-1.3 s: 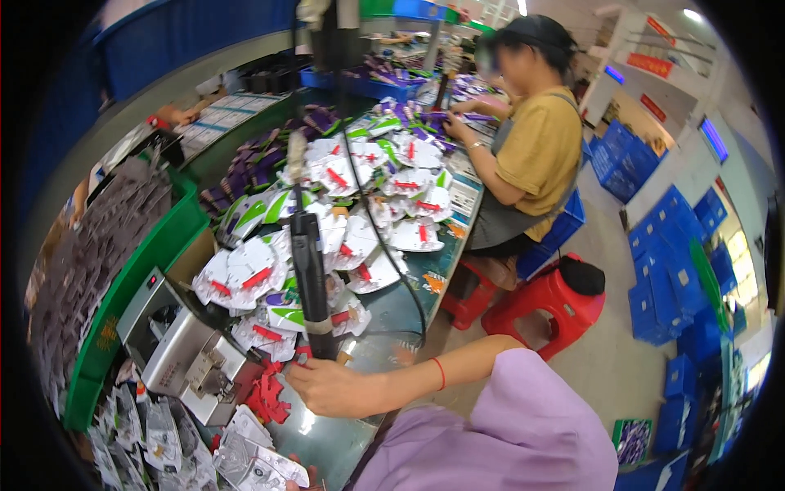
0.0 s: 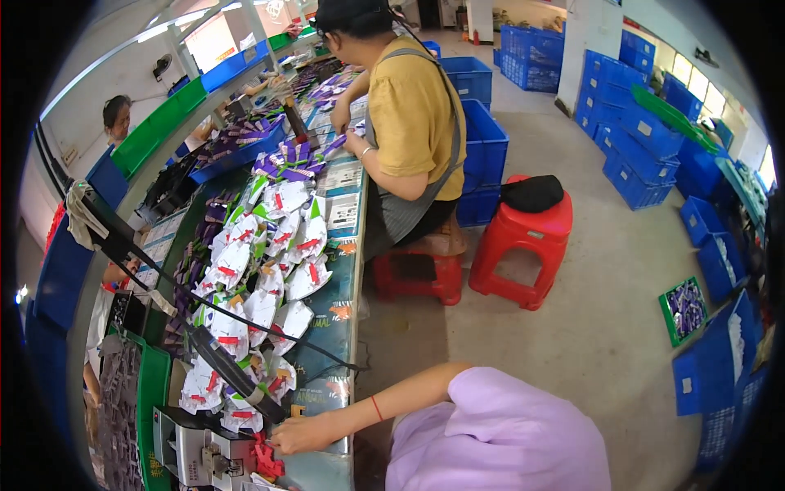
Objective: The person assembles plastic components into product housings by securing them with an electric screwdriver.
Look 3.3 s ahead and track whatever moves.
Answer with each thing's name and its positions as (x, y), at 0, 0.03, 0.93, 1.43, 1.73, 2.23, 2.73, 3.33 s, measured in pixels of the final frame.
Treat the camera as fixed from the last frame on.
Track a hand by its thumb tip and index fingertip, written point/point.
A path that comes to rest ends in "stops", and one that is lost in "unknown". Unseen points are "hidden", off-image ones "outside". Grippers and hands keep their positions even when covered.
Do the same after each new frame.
small red plastic lever: hidden hidden (273, 451) (285, 484) outside outside outside outside
left hand: outside outside (292, 472)/(287, 460) outside outside outside outside outside
right hand: (293, 455)/(291, 448) (293, 454)/(291, 447) (298, 466)/(295, 460) (301, 477)/(286, 484) outside outside outside outside

